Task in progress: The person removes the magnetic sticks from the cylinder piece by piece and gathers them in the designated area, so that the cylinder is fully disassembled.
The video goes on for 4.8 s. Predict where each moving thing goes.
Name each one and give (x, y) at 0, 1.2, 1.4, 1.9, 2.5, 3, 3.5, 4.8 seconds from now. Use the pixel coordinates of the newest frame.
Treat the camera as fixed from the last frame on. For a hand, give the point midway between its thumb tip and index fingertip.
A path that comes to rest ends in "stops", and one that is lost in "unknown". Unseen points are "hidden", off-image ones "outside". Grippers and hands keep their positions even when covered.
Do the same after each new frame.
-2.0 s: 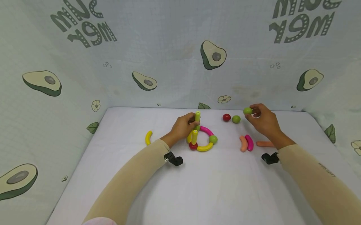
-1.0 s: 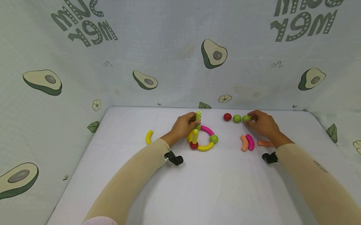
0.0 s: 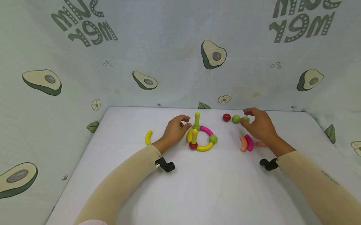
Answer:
straight yellow stick: (195, 136) (195, 136) (194, 137) (196, 137) (199, 135) (214, 133) (223, 131) (253, 129)
left hand: (197, 122) (200, 145) stops
right hand: (250, 116) (201, 135) (200, 135) (202, 135) (208, 132) (228, 133) (238, 133) (269, 130)

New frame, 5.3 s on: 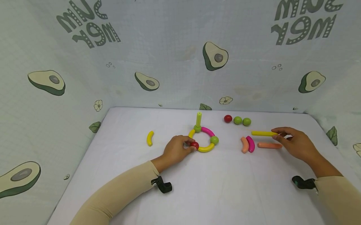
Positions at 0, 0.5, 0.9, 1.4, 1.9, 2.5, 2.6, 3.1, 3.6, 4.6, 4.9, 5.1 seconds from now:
straight yellow stick: (264, 133) (268, 137) (269, 139) (268, 141) stops
straight lime-green stick: (199, 119) (199, 119) (199, 119) (199, 119) (199, 119) (199, 119) (199, 119) (199, 119) (199, 119) (203, 119) (206, 116) (211, 117)
left hand: (202, 147) (201, 147) (202, 147) (201, 145) (199, 130) (203, 127) stops
right hand: (281, 134) (285, 138) (285, 140) (286, 137) (267, 123) (238, 118) (234, 118) (218, 118) (208, 116) (211, 115) (215, 112) (220, 114)

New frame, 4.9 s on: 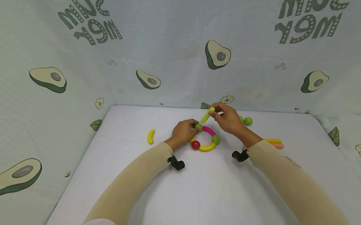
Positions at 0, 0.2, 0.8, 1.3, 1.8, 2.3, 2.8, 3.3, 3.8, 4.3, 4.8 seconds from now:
straight lime-green stick: (208, 115) (212, 116) (224, 118) (233, 120) (245, 122) (255, 125) (264, 130) (268, 134) (268, 137) stops
right hand: (217, 111) (222, 113) (239, 120) (250, 121) (260, 123) (272, 127) (281, 130) (285, 134) (287, 136) (275, 127) (246, 128)

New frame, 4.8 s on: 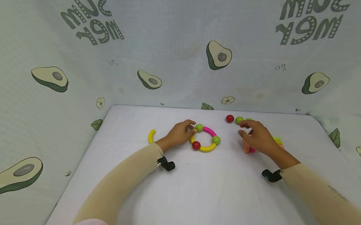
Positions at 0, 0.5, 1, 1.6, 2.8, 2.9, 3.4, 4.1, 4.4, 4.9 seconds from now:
curved yellow stick: (192, 137) (192, 137) (193, 135) (193, 136) (184, 138) (182, 138) (168, 136) (153, 134) (147, 135) (145, 137)
left hand: (202, 128) (201, 138) (201, 140) (202, 140) (196, 142) (193, 142) (179, 139) (163, 137) (157, 137) (154, 138)
right hand: (247, 129) (222, 134) (208, 136) (204, 137) (205, 137) (205, 137) (213, 145) (217, 150) stops

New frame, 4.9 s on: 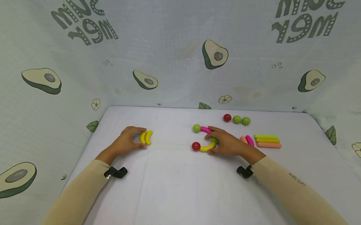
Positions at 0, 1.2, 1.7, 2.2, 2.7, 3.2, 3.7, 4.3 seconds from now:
green magnetic ball: (196, 128) (192, 135) (190, 135) (190, 134) (188, 134) (184, 129) (179, 124) (169, 115)
curved magenta stick: (206, 130) (202, 133) (201, 132) stops
green magnetic ball: (214, 141) (212, 137) stops
red magnetic ball: (196, 146) (201, 153) stops
left hand: (152, 139) (184, 137) (199, 136) (198, 136) (196, 135) (192, 130) (187, 124) (175, 115)
right hand: (214, 148) (213, 137) stops

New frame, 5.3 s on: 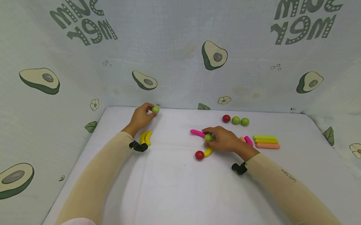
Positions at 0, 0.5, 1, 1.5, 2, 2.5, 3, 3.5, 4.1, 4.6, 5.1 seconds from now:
green magnetic ball: (156, 109) (153, 111) (153, 112) (153, 114) stops
curved magenta stick: (197, 133) (197, 133) (197, 133) (198, 133) (196, 134) (196, 136) (196, 141) (196, 143) (195, 144) (191, 145) (185, 144)
left hand: (161, 110) (159, 112) (158, 111) (171, 110) (196, 131) (199, 139) (201, 145) (206, 146) (205, 148) (201, 147) (194, 146)
right hand: (211, 139) (211, 139) (211, 139) (213, 138) (213, 137) (213, 137) (213, 137) (212, 138) (212, 139) (214, 138) (218, 149)

